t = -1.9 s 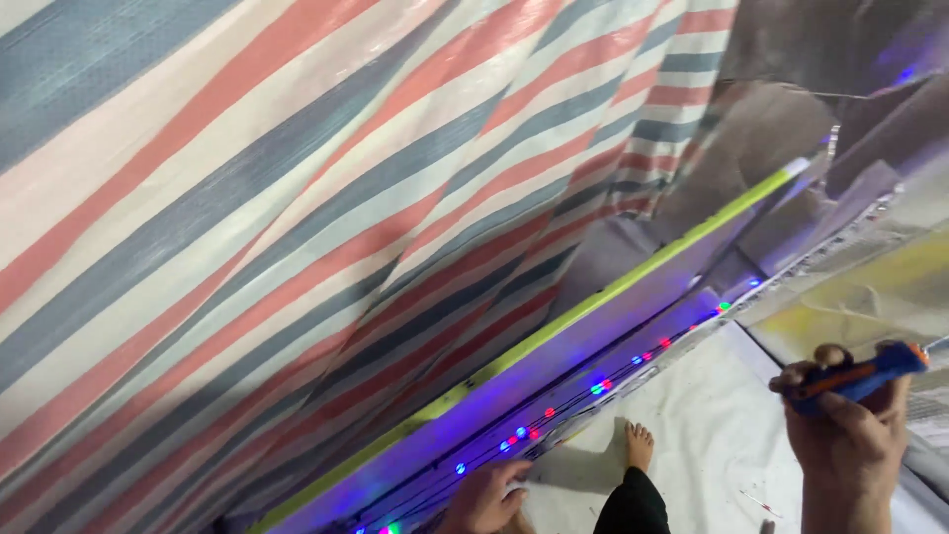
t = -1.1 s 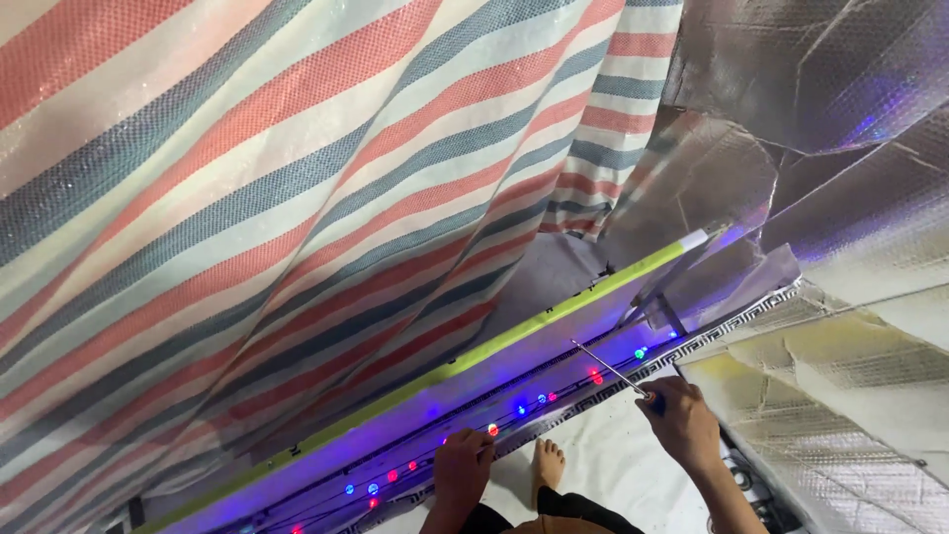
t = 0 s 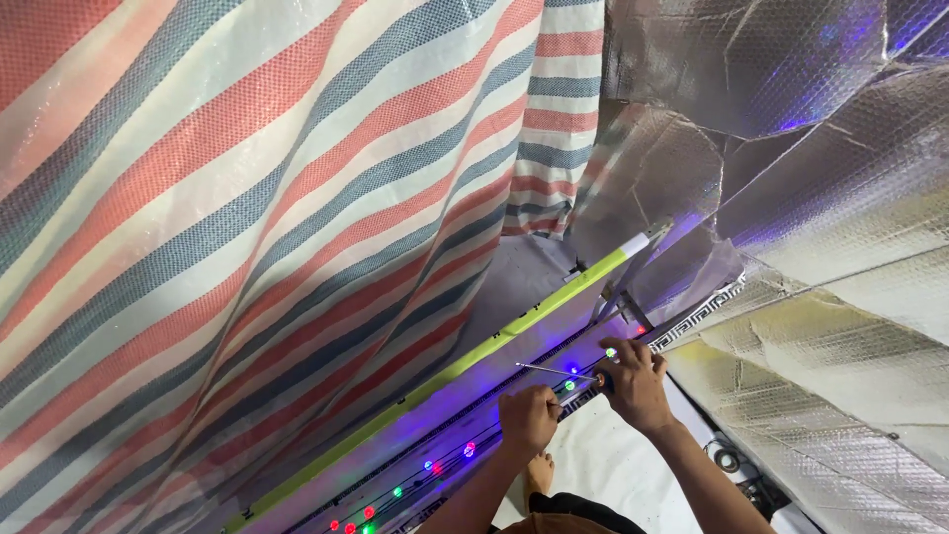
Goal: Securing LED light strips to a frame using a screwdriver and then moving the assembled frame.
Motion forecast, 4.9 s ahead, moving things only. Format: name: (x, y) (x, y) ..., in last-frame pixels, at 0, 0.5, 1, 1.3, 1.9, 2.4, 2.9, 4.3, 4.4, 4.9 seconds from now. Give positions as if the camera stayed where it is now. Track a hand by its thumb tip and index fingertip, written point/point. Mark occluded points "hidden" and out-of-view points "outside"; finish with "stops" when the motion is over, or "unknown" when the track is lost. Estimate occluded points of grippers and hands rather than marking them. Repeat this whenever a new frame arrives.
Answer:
screwdriver with blue and orange handle: (578, 375) (624, 364) (669, 365) (775, 346) (764, 283) (760, 278) (762, 281) (720, 303) (717, 303) (740, 307)
banner sheet with Greek-key border: (489, 463) (491, 458) (480, 464) (519, 455) (560, 439) (588, 419) (592, 418) (464, 496) (465, 497) (480, 488)
left hand: (550, 409)/(551, 411) (552, 408)/(548, 397) (541, 424)/(542, 393) (590, 444)/(597, 430) (700, 380)/(708, 366) (738, 356)/(737, 342) (738, 374)/(743, 351) (522, 463)/(519, 456) (520, 461)/(517, 456) (474, 482)/(462, 467)
right hand: (592, 381)/(596, 370) (602, 379)/(607, 399) (644, 366)/(641, 366) (739, 343)/(746, 333) (751, 299)/(734, 301) (749, 304)/(756, 307) (741, 309)/(734, 308) (718, 328)/(714, 305) (718, 330)/(713, 307) (718, 317)/(729, 292)

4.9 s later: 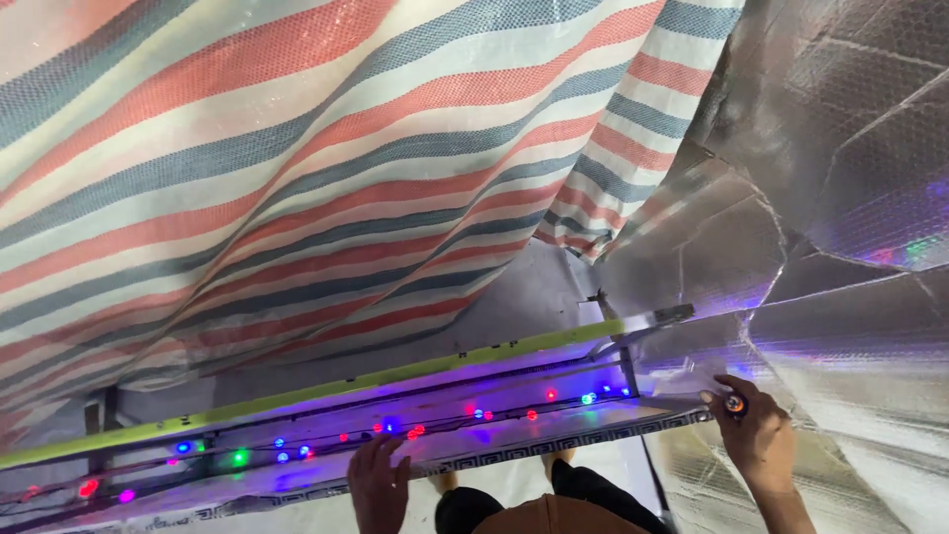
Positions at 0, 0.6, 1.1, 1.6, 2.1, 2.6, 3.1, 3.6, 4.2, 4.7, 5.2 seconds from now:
screwdriver with blue and orange handle: (731, 398) (591, 386) (494, 340) (487, 349) (497, 348) (436, 448) (410, 524) outside outside stops
banner sheet with Greek-key border: (412, 472) (404, 476) (404, 476) (404, 476) (404, 476) (404, 476) (404, 476) (404, 476) (404, 476) (404, 476) outside
left hand: (408, 463)/(402, 444) (462, 367)/(461, 343) (462, 375)/(458, 357) (461, 374)/(455, 359) (334, 452)/(322, 422) outside outside outside outside outside outside
right hand: (706, 399)/(727, 378) (554, 407)/(558, 392) (515, 362)/(505, 336) (503, 362)/(507, 346) (516, 365)/(512, 348) (455, 464)/(455, 445) outside/(424, 529) outside outside outside outside

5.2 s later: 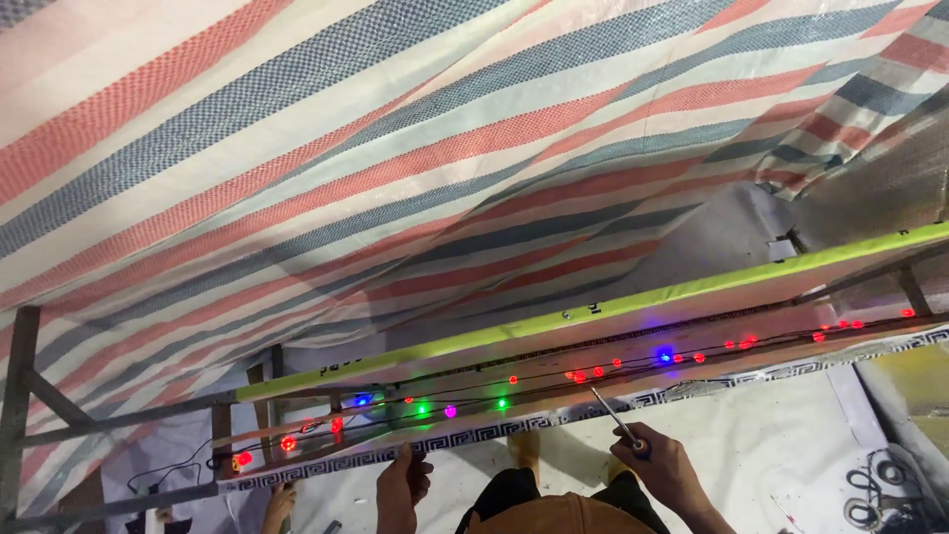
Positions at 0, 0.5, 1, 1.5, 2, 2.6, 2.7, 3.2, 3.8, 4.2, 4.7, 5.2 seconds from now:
screwdriver with blue and orange handle: (620, 423) (643, 414) (671, 381) (674, 381) (676, 388) (677, 397) (676, 399) (676, 403) (683, 424) (686, 430) (688, 430) (703, 438)
banner sheet with Greek-key border: (564, 417) (574, 384) (588, 379) (592, 373) (584, 392) (582, 414) (583, 414) (639, 400) stops
left hand: (402, 446)/(422, 457) (408, 416)/(424, 429) (417, 409)/(432, 426) (421, 396)/(436, 415) (421, 415)/(438, 436) (420, 429)/(437, 453) (420, 428)/(438, 456) (489, 396)/(486, 372) (525, 329)/(519, 319) (531, 334)/(535, 302) (607, 380)/(610, 373) (616, 373)/(610, 370)
right hand: (618, 452)/(619, 436) (635, 442)/(636, 425) (655, 408)/(658, 392) (659, 407)/(660, 394) (659, 412)/(660, 398) (660, 421)/(662, 408) (660, 423)/(663, 408) (659, 436)/(662, 417) (663, 454)/(663, 439) (664, 453)/(667, 441) (665, 454)/(669, 445) (680, 461)/(682, 453)

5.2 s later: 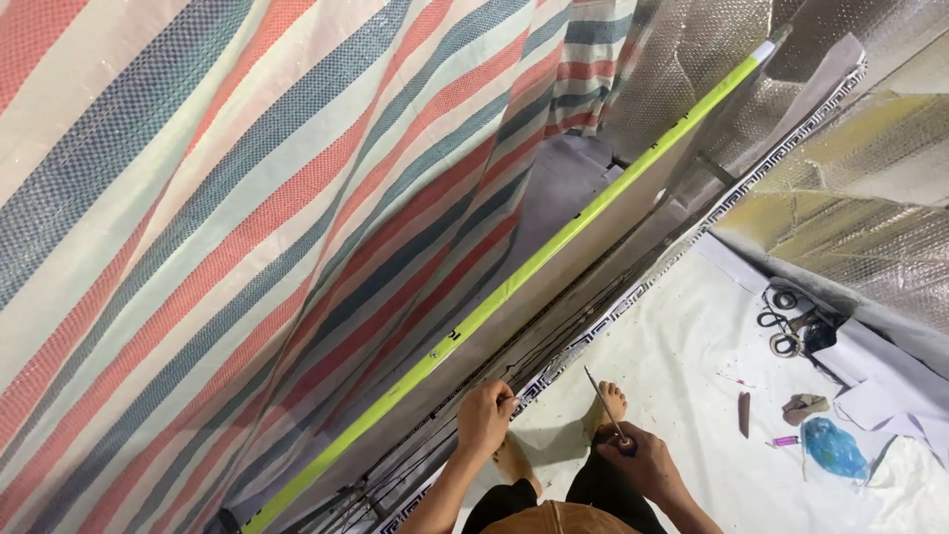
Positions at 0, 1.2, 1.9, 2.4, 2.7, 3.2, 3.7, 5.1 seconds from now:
screwdriver with blue and orange handle: (612, 417) (651, 317) (611, 333) (604, 333) (595, 326) (635, 303) (613, 324) (623, 265)
left hand: (513, 402)/(506, 403) (594, 363)/(585, 358) (607, 361)/(602, 359) (604, 364)/(597, 362) (612, 354)/(602, 353) (609, 352)/(603, 354) (609, 354)/(606, 352) (619, 344)/(611, 353)
right hand: (601, 451)/(603, 440) (661, 342)/(657, 332) (629, 333)/(624, 328) (632, 330)/(629, 332) (625, 328)/(626, 328) (654, 309)/(656, 305) (641, 324)/(638, 318) (644, 286)/(645, 285)

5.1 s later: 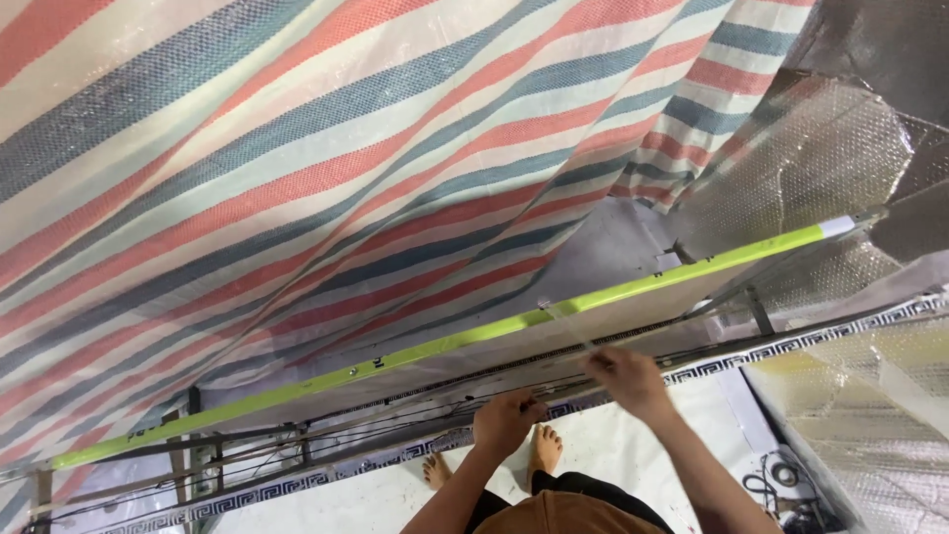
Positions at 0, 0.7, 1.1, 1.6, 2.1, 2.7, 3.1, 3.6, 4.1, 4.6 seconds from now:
screwdriver with blue and orange handle: (581, 340) (609, 417) (611, 421) (636, 392) (664, 382) (727, 406) (732, 382) (734, 348) (704, 354) (690, 365)
left hand: (543, 411)/(533, 416) (576, 390)/(572, 389) (573, 390)/(568, 391) (590, 405)/(574, 369) (585, 405)/(576, 386) (625, 376)/(617, 372) (619, 383)/(612, 380) (651, 378)/(646, 370) (685, 375)/(678, 373) (684, 380)/(680, 378)
right hand: (590, 369)/(593, 368) (619, 444)/(608, 449) (615, 429)/(604, 437) (634, 413)/(623, 420) (665, 401)/(657, 411) (723, 410)/(706, 412) (738, 401)/(722, 403) (752, 360)/(751, 357) (728, 368)/(733, 363) (708, 384)/(717, 376)

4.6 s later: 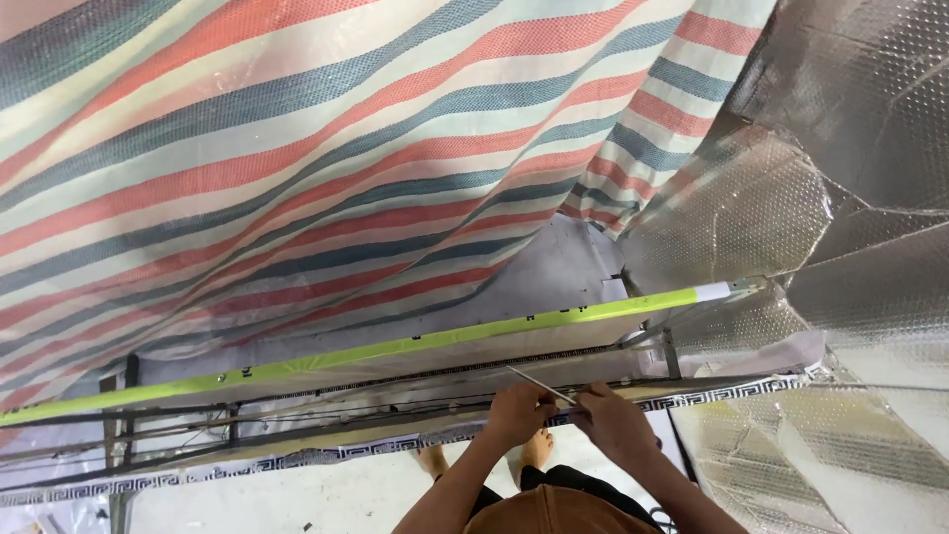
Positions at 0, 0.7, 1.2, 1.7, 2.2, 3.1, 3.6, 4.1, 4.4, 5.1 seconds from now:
screwdriver with blue and orange handle: (560, 396) (493, 433) (468, 412) (477, 407) (471, 399) (476, 383) (369, 447) (365, 467) (341, 444) (240, 468)
banner sheet with Greek-key border: (385, 446) (337, 457) (328, 458) (336, 455) (331, 456) (321, 457) (287, 468) (267, 489) (257, 490) (234, 499)
left hand: (550, 411)/(549, 408) (460, 471)/(443, 440) (452, 475)/(440, 443) (441, 467)/(427, 438) (434, 445)/(427, 432) (412, 476)/(401, 452) (327, 479)/(315, 457) (242, 512)/(220, 491) (222, 512)/(207, 483) (217, 491)/(213, 491)
right hand: (573, 418)/(584, 410) (495, 438)/(490, 430) (481, 419)/(492, 418) (498, 414)/(510, 406) (478, 426)/(485, 410) (485, 423)/(486, 399) (378, 465)/(373, 444) (373, 479)/(375, 459) (351, 480)/(350, 436) (254, 485)/(264, 478)

